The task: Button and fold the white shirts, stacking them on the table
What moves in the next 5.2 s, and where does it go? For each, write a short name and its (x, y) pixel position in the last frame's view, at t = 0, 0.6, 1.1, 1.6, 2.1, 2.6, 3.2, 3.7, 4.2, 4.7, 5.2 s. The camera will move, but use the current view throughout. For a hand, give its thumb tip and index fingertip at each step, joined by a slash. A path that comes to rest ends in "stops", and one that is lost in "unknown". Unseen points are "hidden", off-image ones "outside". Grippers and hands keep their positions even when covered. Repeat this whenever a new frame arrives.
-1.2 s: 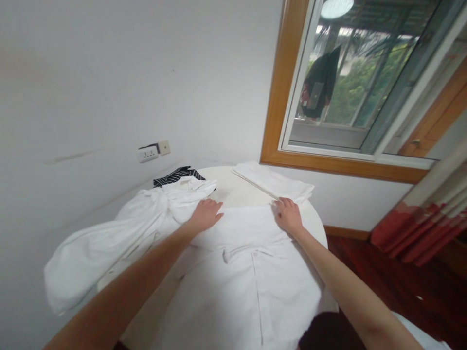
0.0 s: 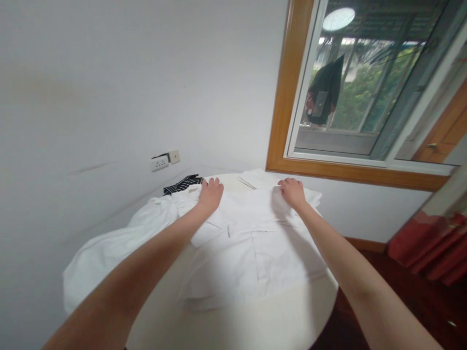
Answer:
white shirt, partly folded: (254, 245) (253, 250) (255, 254) (260, 258) (262, 252) (264, 231) (260, 217) (257, 222) (256, 226) (273, 255) (265, 255)
left hand: (220, 194)/(224, 190) (238, 231)/(237, 221) (238, 236)/(238, 223) (235, 313)/(244, 272) (214, 294)/(234, 279) (205, 234)/(211, 230) (224, 208)/(232, 199) (248, 225)/(251, 217) (238, 223)/(241, 216) (250, 264)/(255, 247) (222, 234)/(215, 233)
right hand: (283, 189)/(279, 185) (260, 232)/(261, 220) (264, 235)/(266, 222) (310, 313)/(287, 270) (313, 286)/(293, 271) (339, 241)/(329, 236) (296, 204)/(299, 197) (257, 225)/(258, 217) (272, 227)/(273, 217) (292, 262)/(290, 244) (298, 239)/(304, 238)

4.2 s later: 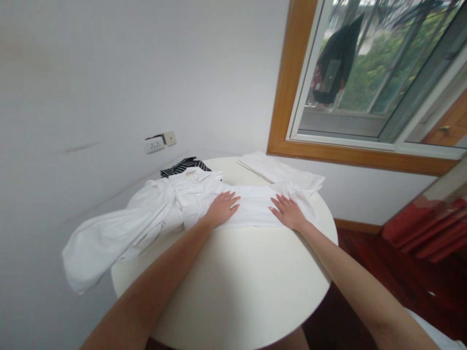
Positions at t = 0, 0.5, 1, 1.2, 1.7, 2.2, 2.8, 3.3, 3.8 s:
white shirt, partly folded: (255, 208) (272, 237) (264, 237) (261, 236) (261, 233) (264, 235) (264, 235) (264, 234) (268, 238)
left hand: (237, 205)/(240, 198) (249, 245)/(254, 229) (221, 216)/(213, 215) (221, 216)/(214, 216) (219, 212)/(215, 211) (245, 239)/(250, 227) (218, 221)/(209, 210) (215, 225)/(201, 224) (220, 234)/(219, 225)
right hand: (272, 209)/(273, 199) (290, 243)/(289, 226) (297, 221)/(303, 220) (300, 221)/(305, 222) (300, 214)/(304, 214) (267, 247)/(266, 229) (310, 229)/(305, 222) (317, 221)/(326, 220) (321, 221)/(320, 219)

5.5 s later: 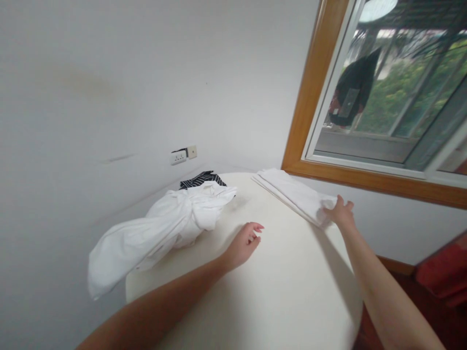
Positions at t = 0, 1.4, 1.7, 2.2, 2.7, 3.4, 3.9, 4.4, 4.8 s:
crumpled white button-up shirt: (161, 227) (215, 232) (234, 241) (240, 251) (241, 255) (274, 278) (271, 282) (275, 280) (274, 290)
left hand: (259, 238)/(263, 229) (265, 262)/(270, 241) (247, 220)/(246, 209) (237, 216)/(231, 231) (227, 223)/(228, 219) (214, 207)/(220, 194) (239, 223)/(243, 200) (245, 214)/(250, 211) (243, 211)/(248, 208)
right hand: (323, 204)/(336, 195) (263, 223)/(258, 227) (276, 214)/(271, 215) (285, 215)/(284, 223) (273, 232)/(271, 229) (306, 229)/(304, 223) (302, 267)/(290, 257) (337, 292)/(309, 281) (330, 310)/(317, 318)

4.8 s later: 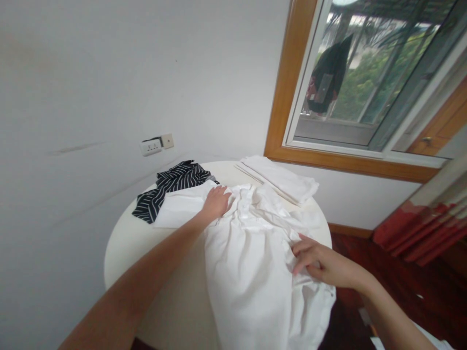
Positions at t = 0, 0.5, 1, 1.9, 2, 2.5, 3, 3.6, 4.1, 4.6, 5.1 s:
crumpled white button-up shirt: (257, 261) (262, 263) (243, 269) (241, 260) (242, 260) (234, 246) (238, 258) (235, 260) stops
left hand: (227, 198)/(232, 195) (229, 253)/(226, 222) (198, 269)/(213, 248) (228, 198)/(226, 190) (226, 201)/(223, 196) (205, 171)/(210, 172) (228, 214)/(232, 209) (216, 232)/(218, 229) (206, 246)/(201, 246) (182, 225)/(184, 225) (218, 223)/(220, 211)
right hand: (305, 268)/(294, 277) (293, 218)/(295, 220) (325, 187)/(328, 186) (256, 204)/(256, 196) (256, 200)/(257, 196) (262, 160)/(266, 159) (246, 206)/(248, 210) (241, 216)/(241, 209) (247, 224)/(243, 213) stops

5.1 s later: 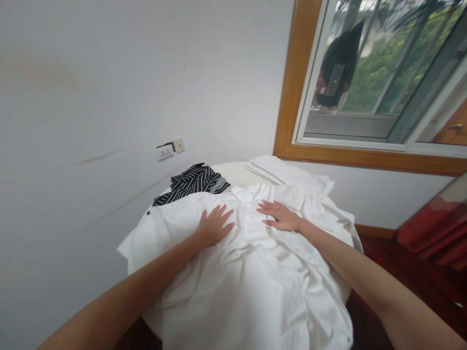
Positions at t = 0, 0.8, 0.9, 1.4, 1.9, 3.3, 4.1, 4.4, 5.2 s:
crumpled white button-up shirt: (250, 262) (253, 261) (253, 260) (247, 260) (251, 261) (254, 252) (253, 254) (253, 255) (252, 258)
left hand: (232, 224)/(233, 211) (239, 205)/(239, 196) (239, 205)/(239, 196) (242, 205)/(240, 196) (241, 203)/(240, 195) (241, 203)/(239, 194) (238, 204)/(241, 197) (237, 204)/(241, 196) (250, 210)/(247, 201)
right hand: (264, 224)/(257, 212) (264, 196)/(256, 193) (262, 197)/(257, 196) (255, 190)/(252, 188) (260, 215)/(253, 208) (263, 213)/(259, 205) (273, 252)/(284, 260) (265, 239)/(285, 250) (286, 231)/(289, 234)

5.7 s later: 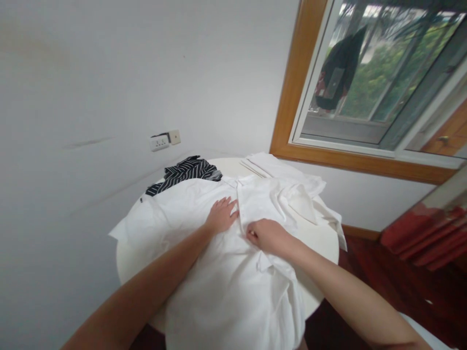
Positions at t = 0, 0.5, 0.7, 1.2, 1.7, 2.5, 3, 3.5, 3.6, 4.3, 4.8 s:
crumpled white button-up shirt: (235, 253) (235, 251) (233, 255) (231, 267) (229, 269) (232, 266) (232, 267) (231, 267) (231, 268) (232, 263) (233, 264)
left hand: (237, 211)/(236, 201) (247, 222)/(246, 206) (244, 232)/(244, 215) (235, 243)/(235, 224) (251, 223)/(253, 211) stops
right hand: (249, 233)/(253, 238) (267, 217)/(265, 208) (269, 227)/(267, 213) (271, 240)/(270, 222) (270, 251)/(268, 231) (308, 211)/(303, 201) (312, 211)/(305, 208) (323, 214)/(318, 216) (331, 215)/(326, 216) (286, 192)/(284, 193) (280, 186)/(282, 183)

